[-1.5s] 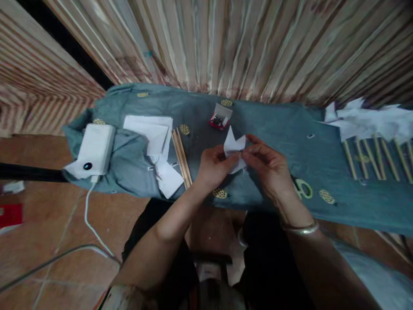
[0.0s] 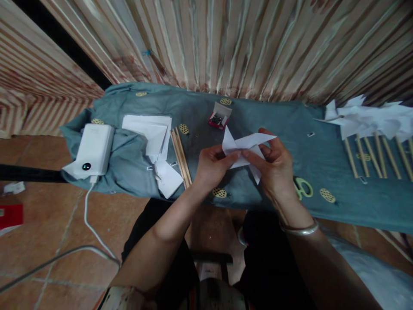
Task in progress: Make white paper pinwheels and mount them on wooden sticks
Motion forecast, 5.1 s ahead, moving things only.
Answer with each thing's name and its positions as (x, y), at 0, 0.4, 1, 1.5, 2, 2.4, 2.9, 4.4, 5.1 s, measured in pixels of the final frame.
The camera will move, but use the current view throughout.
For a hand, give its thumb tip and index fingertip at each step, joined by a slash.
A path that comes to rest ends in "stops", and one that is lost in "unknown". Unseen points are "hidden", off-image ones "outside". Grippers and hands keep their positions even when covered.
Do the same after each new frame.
white paper pinwheel: (243, 151) (243, 151) (241, 150) (241, 152) (240, 151) (239, 151) (241, 150) (239, 155) (241, 161)
wooden stick: hidden hidden hidden hidden hidden hidden hidden (186, 162) (194, 157)
left hand: (244, 153)/(241, 153) (244, 152)/(239, 154) (246, 152)/(239, 157) (242, 152)/(237, 159) (241, 152)/(238, 158) (240, 152)/(236, 158) (241, 152)/(237, 155) (184, 149)/(181, 135) (195, 151)/(195, 140)
right hand: (242, 152)/(257, 133) (242, 152)/(255, 134) (242, 152)/(253, 135) (241, 153)/(252, 136) (240, 152)/(251, 136) (240, 153)/(251, 137) (241, 153)/(251, 138) (241, 153)/(247, 143) (243, 159)/(250, 142)

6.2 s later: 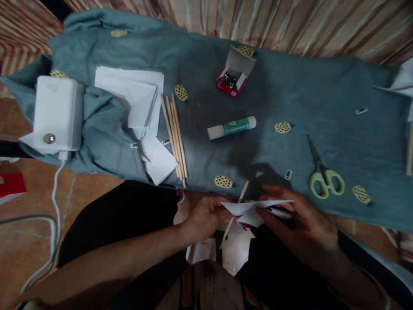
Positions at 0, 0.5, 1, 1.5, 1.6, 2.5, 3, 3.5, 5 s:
white paper pinwheel: (252, 209) (246, 198) (245, 198) (245, 197) (244, 196) (244, 196) (244, 197) (244, 197) hidden
wooden stick: (233, 218) (232, 212) (234, 211) (233, 211) (233, 211) (233, 211) (234, 211) (234, 211) (237, 208)
left hand: (244, 218)/(239, 215) (244, 208)/(244, 212) (246, 209)/(244, 213) (245, 208)/(245, 215) (246, 209)/(244, 216) (245, 210)/(245, 215) (243, 210)/(243, 216) (244, 210)/(245, 218) (246, 212)/(244, 212)
right hand: (260, 211)/(264, 186) (261, 199)/(256, 185) (259, 197)/(254, 184) (260, 196)/(250, 182) (260, 196)/(251, 181) (262, 196)/(250, 182) stops

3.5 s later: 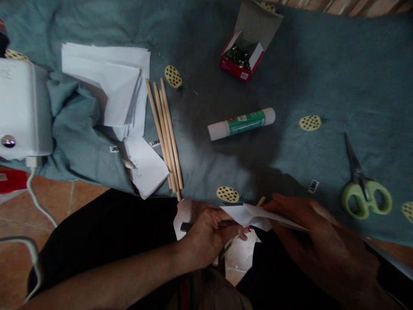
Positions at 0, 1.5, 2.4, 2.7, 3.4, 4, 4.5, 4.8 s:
white paper pinwheel: (254, 216) hidden (259, 216) (259, 217) (261, 211) (257, 199) stops
wooden stick: (241, 229) (245, 227) (243, 230) (243, 230) (245, 232) (255, 264) (253, 268) (249, 254)
left hand: (253, 230)/(254, 237) (257, 236)/(252, 231) (261, 229)/(256, 234) (262, 229)/(257, 233) (263, 229)/(258, 235) (271, 254)/(263, 236) (270, 245)/(262, 235) (256, 233)/(258, 235)

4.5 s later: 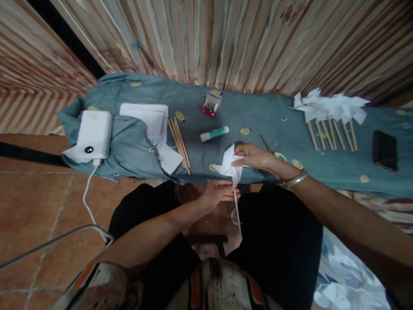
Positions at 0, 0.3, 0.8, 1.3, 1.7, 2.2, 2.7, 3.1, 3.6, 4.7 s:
white paper pinwheel: (231, 166) (232, 166) (232, 167) (232, 166) (232, 166) (232, 166) (234, 165) (237, 166) stops
wooden stick: (236, 204) (234, 200) (229, 199) (229, 198) (230, 199) (232, 199) (237, 199) stops
right hand: (232, 167)/(233, 159) (231, 168)/(232, 159) (232, 169)/(231, 160) (232, 169)/(231, 160) (232, 169)/(230, 162) (232, 168)/(231, 161) (232, 167)/(233, 160) (234, 169)/(237, 162) (239, 169)/(241, 162) (239, 169)/(241, 161)

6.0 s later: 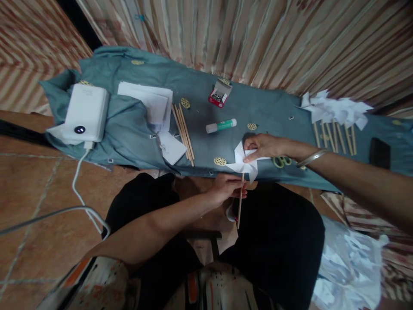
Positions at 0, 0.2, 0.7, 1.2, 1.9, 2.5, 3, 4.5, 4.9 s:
white paper pinwheel: (245, 162) (248, 159) (262, 118) (250, 101) (259, 94) (295, 83) (286, 102) (271, 106) (270, 103)
wooden stick: (241, 195) (241, 194) (250, 156) (242, 141) (250, 132) (276, 128) (260, 136) (249, 139) (248, 136)
left hand: (248, 183)/(248, 183) (245, 183)/(249, 183) (256, 146)/(257, 145) (246, 131)/(249, 127) (252, 134)/(251, 131) (278, 127)/(278, 126) (260, 138)/(263, 136) (250, 140)/(251, 138) (250, 138)/(251, 135)
right hand: (244, 164)/(247, 154) (248, 156)/(247, 151) (294, 125)/(290, 130) (260, 133)/(250, 140) (242, 151)/(241, 158) (324, 103)/(304, 110) (301, 109)/(292, 113) (285, 119)/(289, 110) (277, 119)/(272, 128)

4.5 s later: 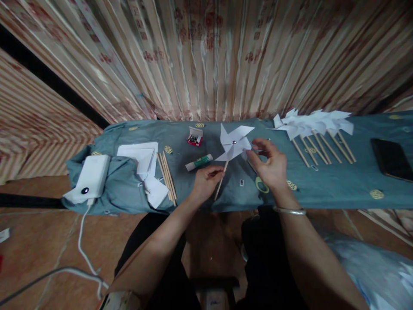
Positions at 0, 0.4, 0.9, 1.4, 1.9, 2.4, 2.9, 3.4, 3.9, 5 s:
right hand: (247, 151)/(251, 142) (239, 153)/(241, 160) (226, 161)/(230, 168) (226, 163)/(227, 167) (252, 147)/(253, 150) (240, 155)/(241, 150) (236, 159)/(235, 156) (240, 155)/(240, 155) (241, 155)/(241, 157) (243, 153)/(243, 163)

